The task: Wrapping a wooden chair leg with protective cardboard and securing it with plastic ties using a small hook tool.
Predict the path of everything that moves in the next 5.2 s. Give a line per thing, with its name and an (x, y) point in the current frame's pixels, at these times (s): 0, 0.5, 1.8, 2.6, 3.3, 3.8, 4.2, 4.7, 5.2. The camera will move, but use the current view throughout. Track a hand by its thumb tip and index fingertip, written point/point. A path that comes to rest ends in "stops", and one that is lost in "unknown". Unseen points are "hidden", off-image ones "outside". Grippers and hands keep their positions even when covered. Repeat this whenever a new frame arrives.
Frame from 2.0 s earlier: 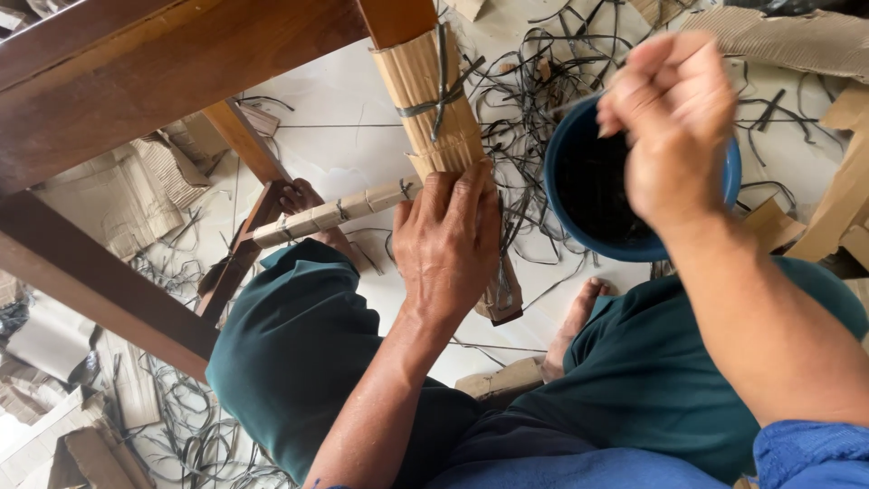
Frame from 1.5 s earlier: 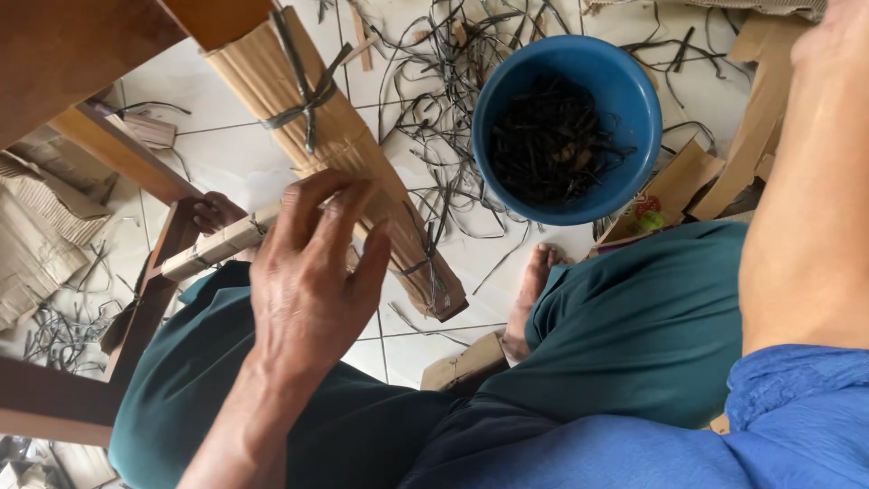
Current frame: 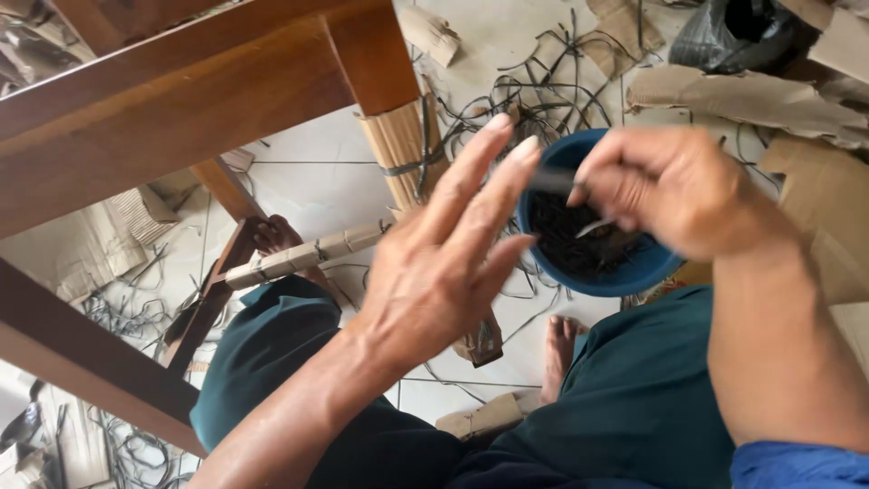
black plastic tie strip: (554, 181) (477, 215) (471, 209) (459, 214) (456, 226) (438, 235) (437, 228) (419, 238) (432, 226)
left hand: (526, 238)/(517, 153) (410, 247)/(405, 261) (400, 279)/(388, 292) (456, 259)/(461, 242) (437, 249)/(433, 233) (432, 243)/(430, 237) (414, 228)/(406, 214) (423, 254)/(398, 226) (428, 260)/(404, 230)
right hand: (596, 183)/(586, 192) (543, 189)/(545, 191) (516, 220)/(525, 226) (497, 225)/(466, 197) (482, 216)/(479, 220) (448, 242)/(438, 214) (449, 228)/(453, 213) (435, 235)/(436, 238) (445, 228)/(453, 208)

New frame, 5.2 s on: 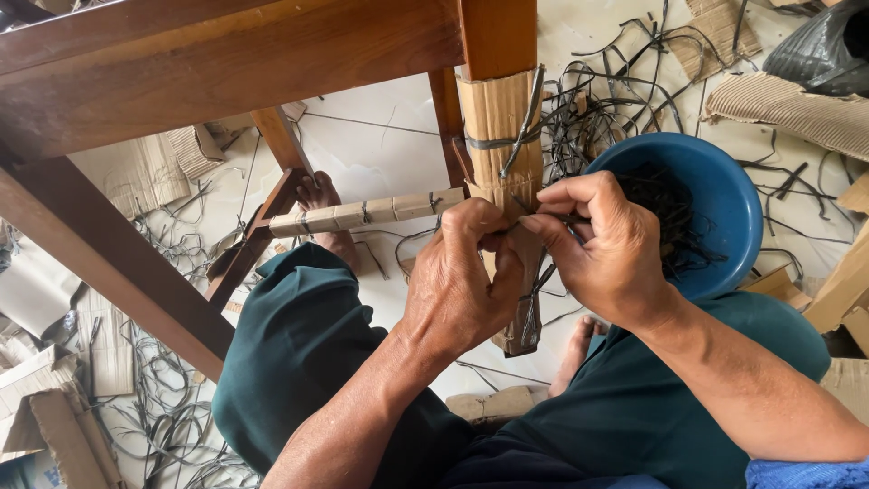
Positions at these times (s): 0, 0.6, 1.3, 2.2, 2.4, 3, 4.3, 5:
black plastic tie strip: (517, 213) (524, 229) (517, 217) (521, 216) (543, 215) (554, 220) (544, 211) (526, 202)
left hand: (505, 247)/(492, 212) (516, 240)/(517, 232) (510, 235)/(500, 239) (492, 235)/(484, 252) (524, 243)/(521, 262) (542, 233)/(543, 221) (535, 220)/(539, 220) (517, 211)/(515, 206)
right hand: (528, 217)/(542, 198) (531, 220)/(534, 228) (559, 199)/(570, 215) (588, 158)/(582, 194) (588, 150)/(581, 186) (580, 224)/(584, 251) (553, 196)/(552, 205) (534, 210)/(547, 196)

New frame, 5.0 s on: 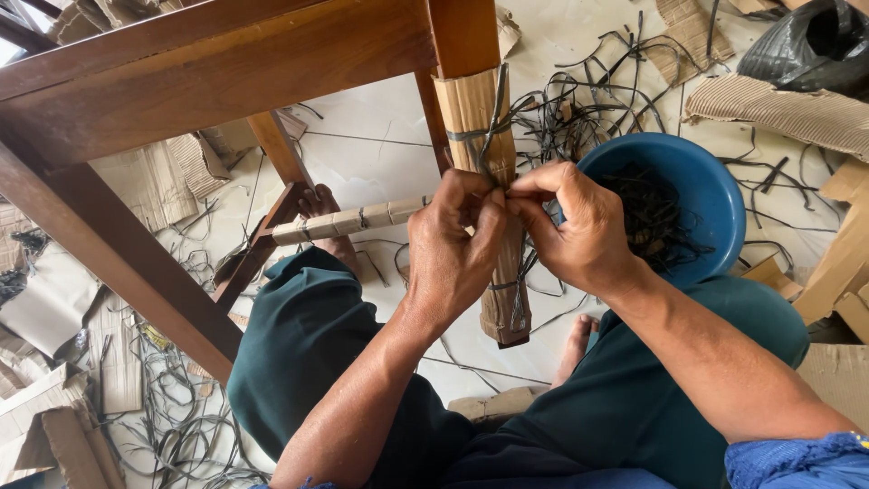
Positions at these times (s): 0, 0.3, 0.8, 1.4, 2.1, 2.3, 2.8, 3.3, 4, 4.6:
left hand: (490, 200)/(488, 196) (505, 212)/(483, 180) (498, 216)/(483, 180) (496, 207)/(499, 199) (493, 203)/(495, 211) (495, 205)/(497, 211) (502, 219)/(499, 217) (500, 218)/(498, 211) (502, 215)/(498, 211) (486, 222)/(488, 226)
right hand: (507, 199)/(517, 185) (513, 190)/(521, 185) (505, 204)/(498, 192) (513, 203)/(512, 205) (511, 200)/(512, 209) (511, 200)/(514, 210) (511, 201)/(514, 213) (511, 202)/(516, 211) (506, 204)/(509, 207) (524, 177)/(525, 189)

